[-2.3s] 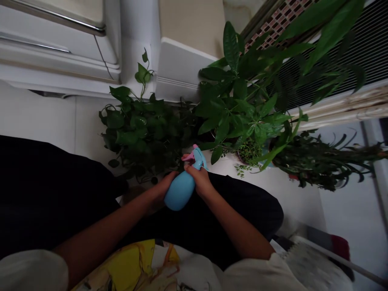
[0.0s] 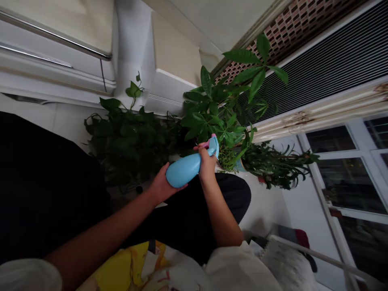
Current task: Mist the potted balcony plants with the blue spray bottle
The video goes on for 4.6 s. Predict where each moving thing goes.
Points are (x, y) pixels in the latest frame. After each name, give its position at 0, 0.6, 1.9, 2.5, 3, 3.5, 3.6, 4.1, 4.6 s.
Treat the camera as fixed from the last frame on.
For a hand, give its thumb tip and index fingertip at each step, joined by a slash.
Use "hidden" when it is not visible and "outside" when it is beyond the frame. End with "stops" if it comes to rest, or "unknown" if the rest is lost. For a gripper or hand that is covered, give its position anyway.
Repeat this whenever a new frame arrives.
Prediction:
blue spray bottle: (189, 167) (186, 162) (189, 168) (190, 167) (198, 167) (185, 169) (187, 170) (206, 167) (225, 154)

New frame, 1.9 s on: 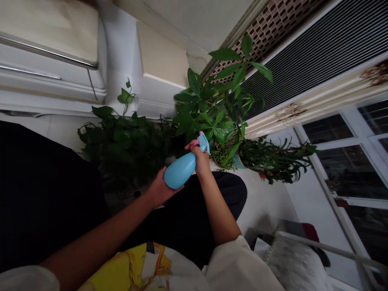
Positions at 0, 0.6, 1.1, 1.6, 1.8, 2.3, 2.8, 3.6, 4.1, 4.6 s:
blue spray bottle: (184, 167) (183, 167) (188, 164) (178, 168) (180, 169) (197, 164) (214, 150) (223, 112) (209, 97) (207, 98)
right hand: (192, 147)/(191, 142) (202, 146)/(200, 134) (192, 159)/(192, 139) (190, 169)/(198, 150) (194, 167)/(201, 151) (224, 157)/(219, 141) (205, 167)/(217, 140) (203, 121)/(221, 107) (200, 98)/(216, 95) (195, 100)/(214, 91)

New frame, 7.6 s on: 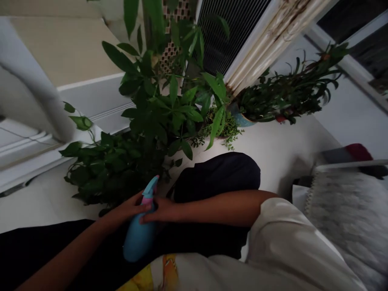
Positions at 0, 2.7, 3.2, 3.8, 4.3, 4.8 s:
blue spray bottle: (142, 226) (127, 227) (137, 216) (140, 214) (138, 214) (144, 215)
left hand: (152, 204)/(156, 192) (122, 209)/(125, 196) (143, 222)/(136, 201) (148, 222)/(140, 200) (147, 219)/(140, 202) (149, 222)/(145, 205)
right hand: (139, 227)/(140, 206) (124, 210)/(127, 205) (118, 209)/(127, 191) (119, 209)/(125, 203) (112, 203)/(119, 198) (126, 208)/(130, 204)

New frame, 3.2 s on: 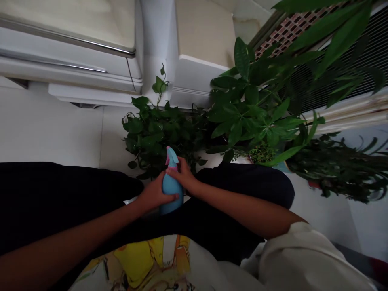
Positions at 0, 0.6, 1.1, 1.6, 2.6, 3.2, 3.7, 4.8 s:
left hand: (177, 195)/(172, 173) (179, 198)/(173, 174) (178, 194)/(172, 175) (179, 198)/(174, 180) (181, 194)/(176, 177) (180, 194)/(175, 178) (178, 194)/(174, 176) (178, 197)/(175, 183)
right hand: (164, 172)/(172, 161) (167, 173)/(169, 170) (167, 165)/(165, 163) (166, 174)/(169, 173) (163, 168)/(169, 167) (163, 169)/(169, 169) (164, 167)/(167, 167) (165, 172)/(164, 169)

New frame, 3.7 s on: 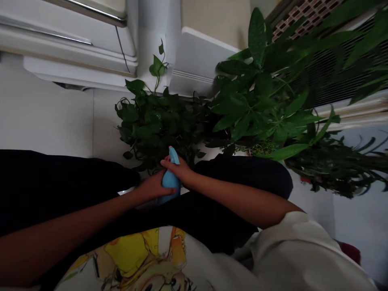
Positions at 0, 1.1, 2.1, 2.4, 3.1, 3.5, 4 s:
blue spray bottle: (171, 179) (171, 179) (171, 179) (176, 177) (185, 183) (188, 183) (191, 181)
left hand: (175, 189)/(171, 169) (176, 191)/(172, 176) (177, 190)/(172, 176) (182, 190)/(177, 173) (187, 195)/(184, 175) (190, 197)/(187, 178) (184, 168)/(186, 169)
right hand: (161, 161)/(165, 161) (163, 166)/(161, 162) (159, 166)/(159, 163) (165, 162)/(166, 166) (180, 168)/(179, 167) (185, 167)/(185, 170) (189, 159)/(190, 163)

